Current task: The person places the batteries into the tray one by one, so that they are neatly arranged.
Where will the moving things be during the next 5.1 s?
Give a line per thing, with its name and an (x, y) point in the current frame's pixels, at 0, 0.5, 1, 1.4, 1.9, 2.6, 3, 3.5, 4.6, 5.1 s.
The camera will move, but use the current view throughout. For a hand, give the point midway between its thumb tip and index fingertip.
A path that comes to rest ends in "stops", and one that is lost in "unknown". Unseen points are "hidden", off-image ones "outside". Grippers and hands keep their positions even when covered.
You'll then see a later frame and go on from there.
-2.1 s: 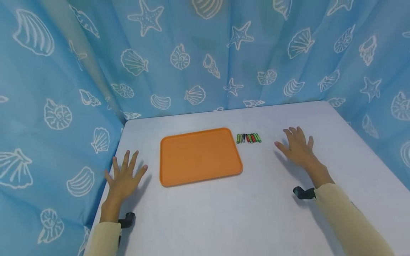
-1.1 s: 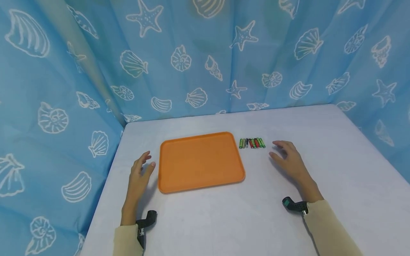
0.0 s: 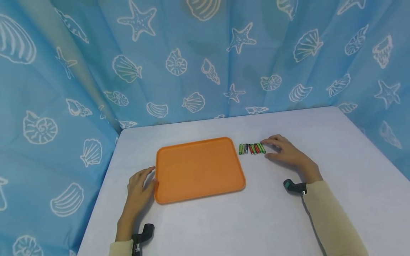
green battery: (263, 148) (263, 148) (263, 148) (263, 148) (256, 142) (247, 144) (243, 145) (237, 146) (225, 149) (215, 152)
right hand: (264, 148) (263, 149) (263, 149) (264, 148) (257, 143) (248, 146) (244, 145) (238, 147) (227, 149) (218, 152)

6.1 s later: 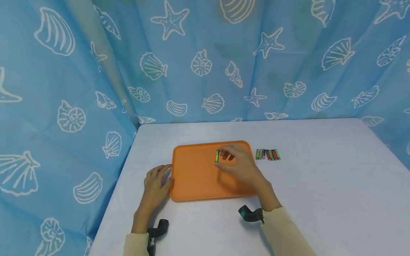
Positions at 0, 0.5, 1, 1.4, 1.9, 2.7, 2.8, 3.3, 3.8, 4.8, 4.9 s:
green battery: (217, 156) (205, 160) (192, 165) (180, 168) (173, 171) (173, 167) (174, 168) (214, 165) stops
right hand: (219, 157) (210, 160) (198, 166) (188, 170) (181, 171) (180, 167) (183, 166) (201, 162) (222, 162) (276, 155) (279, 154)

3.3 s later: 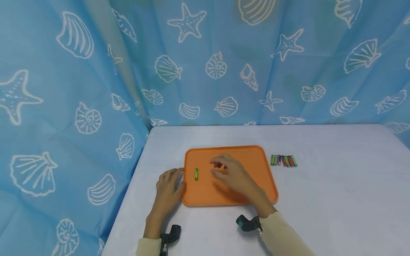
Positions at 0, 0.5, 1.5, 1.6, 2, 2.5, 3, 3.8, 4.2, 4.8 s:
green battery: (197, 174) (197, 174) (197, 174) (197, 174) (197, 174) (197, 174) (197, 174) (256, 170) (255, 170) (245, 169)
green battery: (294, 161) (294, 161) (294, 161) (294, 161) (295, 161) (296, 161) (284, 159) (259, 169) (256, 170) (250, 169)
right hand: (214, 166) (236, 167) (293, 161) (295, 161) (294, 161) (295, 161) (283, 161) (258, 170) (256, 170) (250, 170)

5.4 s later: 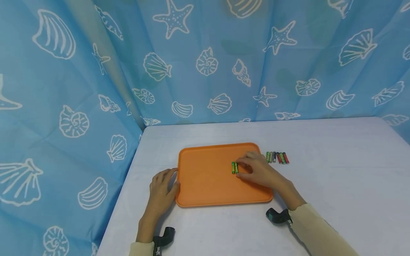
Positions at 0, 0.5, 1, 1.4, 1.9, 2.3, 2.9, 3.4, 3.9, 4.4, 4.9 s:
green battery: (233, 168) (227, 168) (228, 169) (224, 170) (222, 174) (214, 175) (202, 175) (195, 174) (187, 173) (182, 173) (176, 173)
green battery: (236, 168) (233, 167) (231, 168) (228, 169) (225, 172) (218, 174) (208, 176) (198, 176) (189, 177) (183, 174) (176, 174)
right hand: (238, 168) (234, 168) (233, 167) (230, 168) (227, 171) (221, 170) (213, 172) (206, 172) (198, 171) (194, 170) (189, 170)

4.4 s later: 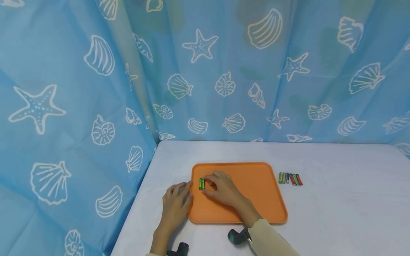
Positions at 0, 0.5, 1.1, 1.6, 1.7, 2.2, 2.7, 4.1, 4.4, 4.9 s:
green battery: (201, 184) (195, 183) (197, 183) (208, 183) (208, 183) (208, 183) (208, 183) (208, 183) (208, 183) (243, 178)
green battery: (204, 184) (197, 183) (199, 183) (218, 182) (218, 182) (218, 182) (218, 182) (259, 179) (257, 178) (248, 177)
red and black battery: (299, 179) (299, 179) (299, 179) (299, 179) (299, 179) (299, 179) (300, 177) (256, 180) (254, 180) (247, 178)
right hand: (206, 184) (201, 184) (201, 183) (217, 176) (223, 176) (261, 170) (297, 175) (257, 180) (255, 180) (248, 178)

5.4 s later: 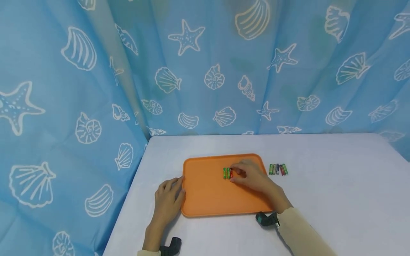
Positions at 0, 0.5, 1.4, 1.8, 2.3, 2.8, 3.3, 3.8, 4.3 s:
green battery: (225, 174) (221, 175) (218, 172) (218, 172) (209, 170) (203, 169) (200, 169) (195, 168) (188, 168)
green battery: (229, 174) (225, 175) (224, 173) (222, 171) (212, 171) (206, 170) (203, 170) (198, 169) (190, 169)
red and black battery: (232, 174) (230, 174) (228, 173) (226, 171) (217, 171) (212, 171) (206, 170) (201, 169) (193, 169)
right hand: (232, 174) (230, 174) (229, 173) (226, 172) (219, 172) (214, 171) (209, 170) (204, 170) (197, 170)

